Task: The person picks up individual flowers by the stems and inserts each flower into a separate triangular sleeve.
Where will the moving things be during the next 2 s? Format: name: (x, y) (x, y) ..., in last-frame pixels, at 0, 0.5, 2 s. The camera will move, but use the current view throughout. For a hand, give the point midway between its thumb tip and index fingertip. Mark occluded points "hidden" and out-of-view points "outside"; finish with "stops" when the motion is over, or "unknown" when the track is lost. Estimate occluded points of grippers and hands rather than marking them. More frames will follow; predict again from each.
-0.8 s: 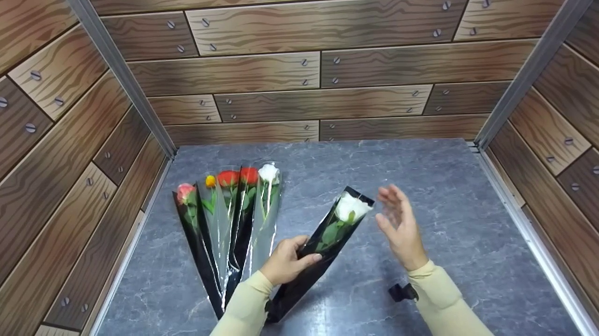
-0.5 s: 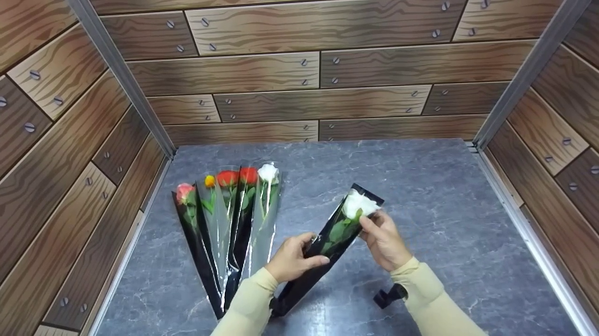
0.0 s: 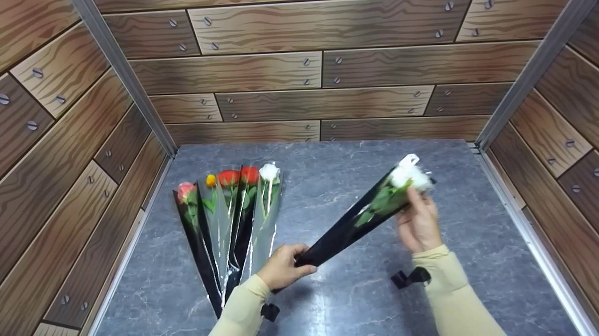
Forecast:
white rose in black sleeve: (356, 222) (381, 213) (299, 227)
left hand: (323, 267) (323, 269) (302, 264)
right hand: (414, 188) (451, 177) (304, 235)

